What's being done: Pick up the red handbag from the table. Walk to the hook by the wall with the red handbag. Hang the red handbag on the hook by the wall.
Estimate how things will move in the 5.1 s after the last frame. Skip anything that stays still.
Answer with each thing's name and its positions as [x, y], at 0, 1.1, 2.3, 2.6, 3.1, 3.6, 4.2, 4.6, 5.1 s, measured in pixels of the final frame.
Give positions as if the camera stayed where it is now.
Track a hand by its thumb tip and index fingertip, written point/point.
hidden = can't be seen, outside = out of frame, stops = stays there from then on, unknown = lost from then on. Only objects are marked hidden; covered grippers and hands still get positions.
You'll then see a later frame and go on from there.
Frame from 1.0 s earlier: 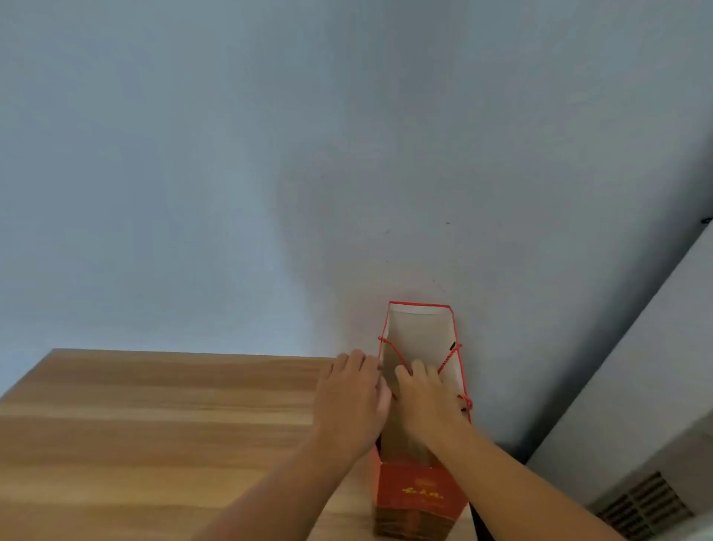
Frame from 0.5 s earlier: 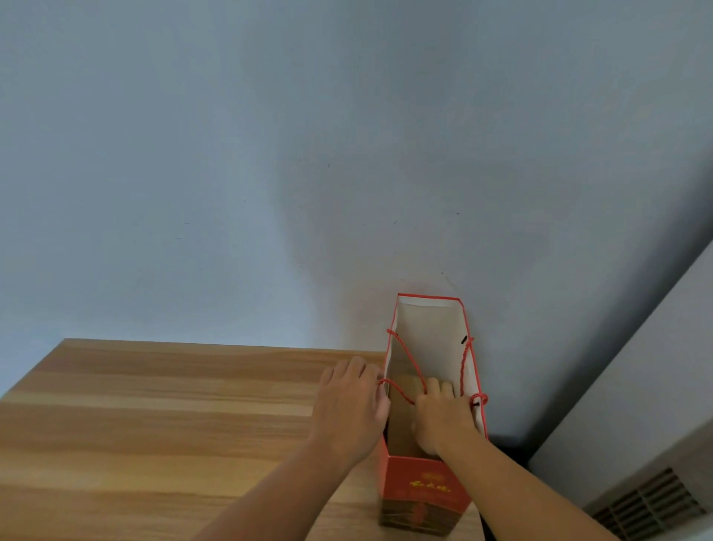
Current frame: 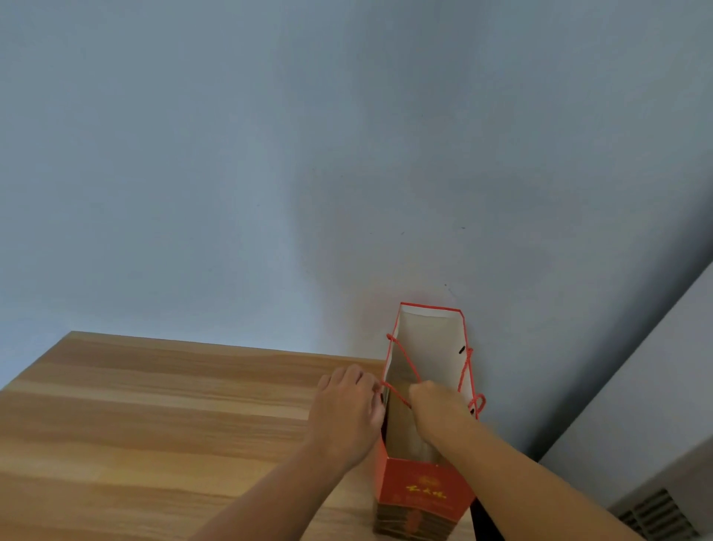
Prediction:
red paper gift bag with rope handles: [427, 433] outside hidden hidden hidden hidden outside outside outside
left hand: [382, 391]/[382, 386] [180, 395]/[199, 382] unknown
right hand: [435, 412]/[423, 402] [241, 376]/[241, 382] unknown

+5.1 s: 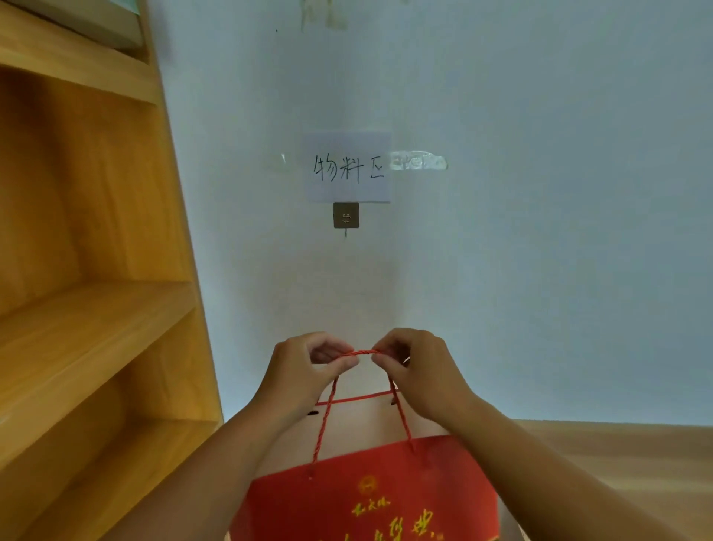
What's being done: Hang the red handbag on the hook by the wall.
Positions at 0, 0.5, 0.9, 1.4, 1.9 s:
red paper gift bag with rope handles: [365, 491] [355, 375] [332, 313] [341, 306] [343, 315]
left hand: [356, 358]/[353, 350] [343, 292]/[344, 288] [333, 248]/[333, 244] [342, 235]/[341, 230] [336, 263]/[331, 249]
right hand: [377, 354]/[375, 355] [358, 292]/[358, 292] [347, 250]/[350, 248] [356, 238]/[357, 237] [349, 262]/[352, 254]

